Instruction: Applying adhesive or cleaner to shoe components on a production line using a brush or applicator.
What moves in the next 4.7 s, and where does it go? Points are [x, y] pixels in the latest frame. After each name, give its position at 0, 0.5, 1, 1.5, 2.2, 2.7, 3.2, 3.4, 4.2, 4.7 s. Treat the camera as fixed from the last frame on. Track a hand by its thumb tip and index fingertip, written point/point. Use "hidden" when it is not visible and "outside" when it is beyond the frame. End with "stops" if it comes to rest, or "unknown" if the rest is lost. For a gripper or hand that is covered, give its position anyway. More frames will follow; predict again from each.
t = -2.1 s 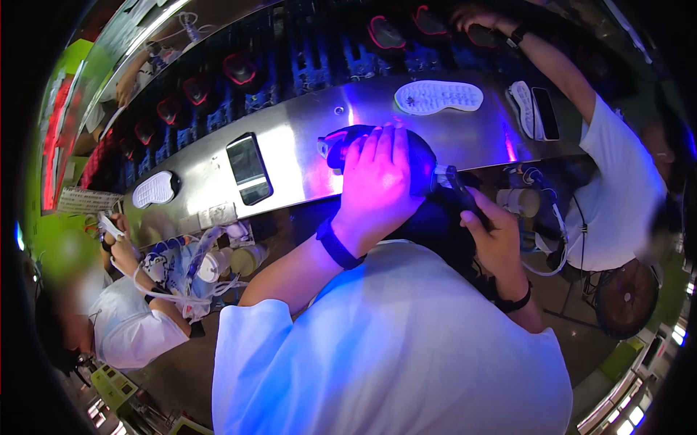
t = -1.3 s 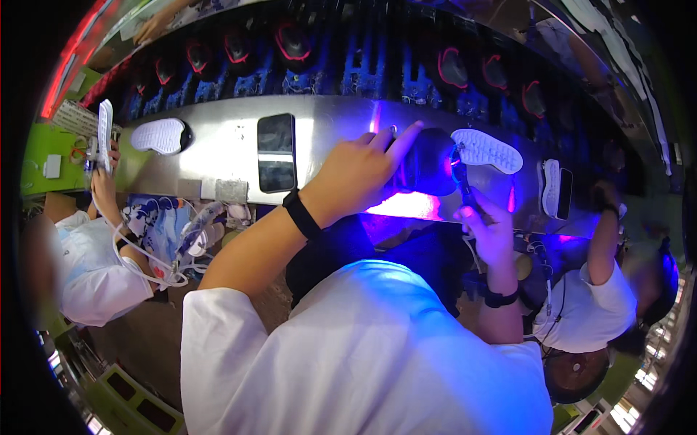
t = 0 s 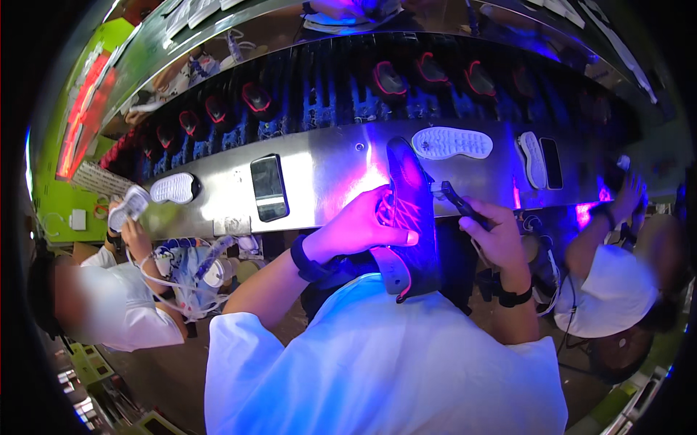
black adhesive brush with hose: [460, 203] [442, 192] [454, 219] [485, 231] [453, 181] [478, 217] [469, 199] [495, 162] [524, 153] [524, 153]
black shoe upper with red trim: [408, 217] [391, 215] [393, 204] [406, 212] [393, 200] [410, 203] [405, 159] [407, 170] [437, 183] [441, 188]
left hand: [415, 241]/[415, 202] [399, 223]/[407, 195] [396, 202]/[398, 178] [399, 187]/[406, 186] [365, 191]/[403, 216] [389, 175]/[426, 190] [420, 198]/[403, 140] [427, 210]/[401, 148] [440, 206]/[442, 168] [407, 193]/[456, 172]
right hand: [462, 222]/[460, 201] [448, 213]/[446, 191] [466, 242]/[461, 219] [491, 248]/[487, 224] [472, 202]/[461, 171] [467, 223]/[467, 201] [476, 214]/[476, 194] [491, 186]/[495, 166] [462, 214]/[461, 199] [472, 221]/[462, 207]

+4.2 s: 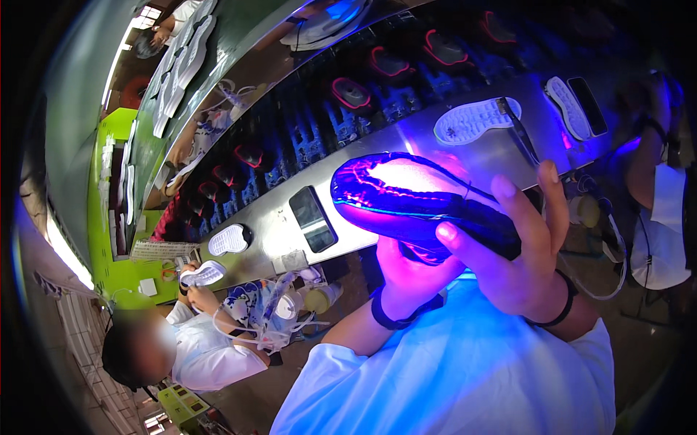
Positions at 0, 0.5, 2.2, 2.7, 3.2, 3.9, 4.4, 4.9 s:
black adhesive brush with hose: [519, 130] [519, 130] [519, 96] [516, 117] [519, 120] [532, 130] [531, 138] [468, 179]
black shoe upper with red trim: [423, 209] [432, 212] [238, 300] [272, 150] [252, 152] stops
black shoe upper with red trim: [389, 62] [389, 62] [389, 62] [389, 62] [389, 62] [389, 62] [360, 126] [416, 232]
left hand: [432, 233]/[434, 178] [396, 226]/[451, 178] [278, 236]/[309, 201] [281, 123]/[271, 122] [338, 73]/[327, 74] [321, 51]/[313, 50] [348, 110]/[342, 103] [449, 258]/[422, 228]
right hand: [462, 232]/[443, 230] [476, 238]/[447, 237] [523, 120]/[521, 108] [519, 133]/[519, 117] [518, 140]/[521, 120] [532, 154]/[532, 140] [533, 163]/[530, 142] [479, 191]/[472, 172]

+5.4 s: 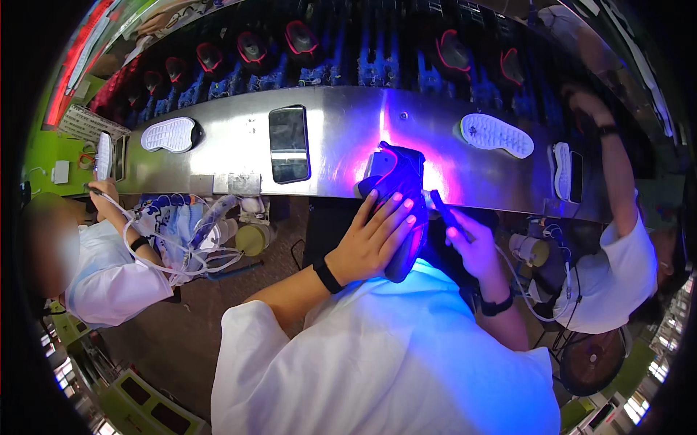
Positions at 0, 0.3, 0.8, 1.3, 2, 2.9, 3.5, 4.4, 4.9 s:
black adhesive brush with hose: [446, 214] [447, 194] [463, 226] [488, 244] [526, 194] [525, 166] [535, 192] [512, 211] [534, 239]
black shoe upper with red trim: [397, 207] [400, 207] [409, 201] [441, 193] [461, 153] [471, 174] [489, 198] [476, 184] [486, 188]
left hand: [398, 241]/[410, 216] [397, 240]/[413, 215] [422, 241]/[434, 200] [459, 222]/[467, 175] [485, 181]/[477, 124] [459, 229]/[470, 142] [488, 244]/[497, 174] [482, 191]/[477, 161] [497, 186]/[484, 169]
right hand: [449, 229]/[448, 208] [451, 210]/[449, 190] [464, 245]/[461, 220] [485, 261]/[483, 237] [526, 214]/[530, 187] [525, 186]/[525, 160] [535, 213]/[537, 189] [514, 232]/[510, 210] [532, 256]/[534, 234]

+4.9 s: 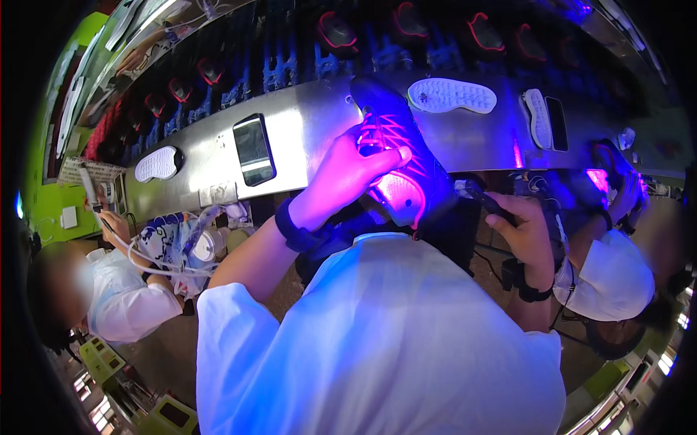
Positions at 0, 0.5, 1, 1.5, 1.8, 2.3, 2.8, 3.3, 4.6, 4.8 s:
black adhesive brush with hose: [486, 201] [472, 158] [449, 128] [479, 169] [453, 146] [509, 144] [497, 123] [502, 140] [432, 147] [437, 171]
black shoe upper with red trim: [401, 158] [367, 151] [353, 137] [399, 141] [352, 57] [238, 40] [244, 47] stops
black shoe upper with red trim: [409, 21] [409, 21] [409, 21] [409, 21] [409, 21] [409, 21] [409, 21] [409, 21] [387, 178] [389, 178]
left hand: [405, 153]/[397, 137] [358, 131]/[381, 141] [339, 138]/[380, 160] [373, 134]/[407, 151] [368, 77]/[371, 75] [275, 34]/[273, 40] [342, 13]/[333, 13] outside [398, 214]/[400, 182] [397, 214]/[402, 187]
right hand: [488, 220]/[485, 195] [483, 181]/[479, 152] [465, 148]/[451, 114] [463, 176]/[463, 149] [455, 164]/[451, 143] [505, 165]/[507, 150] [489, 142]/[491, 128] [498, 158]/[502, 141] [439, 160]/[434, 140] [440, 187]/[433, 166]

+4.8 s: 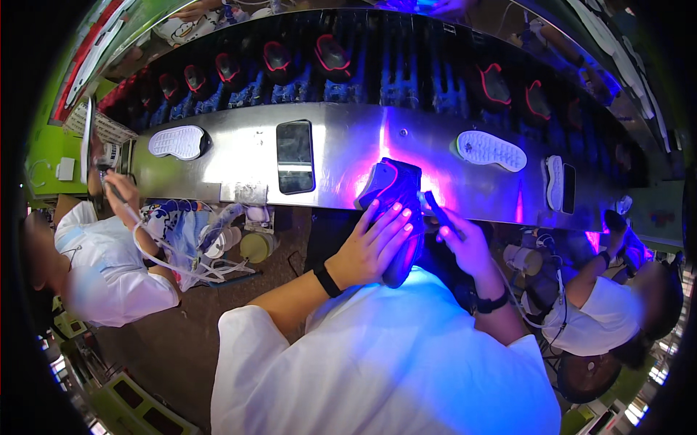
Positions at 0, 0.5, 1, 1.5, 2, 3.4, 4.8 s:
black adhesive brush with hose: [440, 214] [442, 208] [462, 241] [483, 251] [510, 214] [513, 211] [519, 264]
black shoe upper with red trim: [395, 215] [397, 215] [411, 211] [440, 203] [449, 170] [473, 222] [479, 211]
left hand: [397, 251]/[407, 226] [395, 250]/[410, 222] [423, 249]/[435, 207] [461, 221]/[464, 180] [470, 198]/[471, 141] [479, 254]/[485, 205] [493, 208]/[490, 189]
right hand: [441, 231]/[437, 209] [446, 225]/[442, 205] [463, 258]/[458, 234] [477, 272]/[478, 245] [508, 231]/[512, 205] [512, 229]/[513, 201] [518, 280]/[518, 256]

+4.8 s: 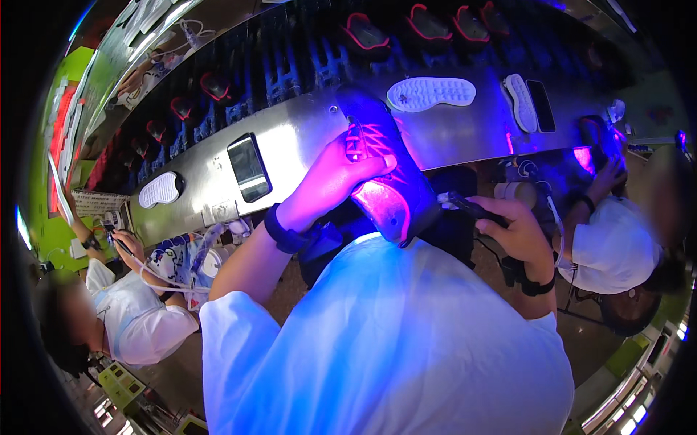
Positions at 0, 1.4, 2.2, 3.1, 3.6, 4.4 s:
black adhesive brush with hose: [472, 208] [427, 147] [421, 166] [479, 127] [476, 132] [475, 132]
black shoe upper with red trim: [387, 169] [359, 162] [335, 115] [323, 32] hidden hidden
left hand: [390, 162]/[390, 141] [331, 161]/[389, 181] [337, 117]/[334, 81] [338, 24]/[328, 24] [345, 22]/[332, 19] [307, 22]/[296, 17]
right hand: [476, 226]/[467, 199] [438, 163]/[422, 131] [428, 176]/[423, 149] [477, 150]/[477, 135] stops

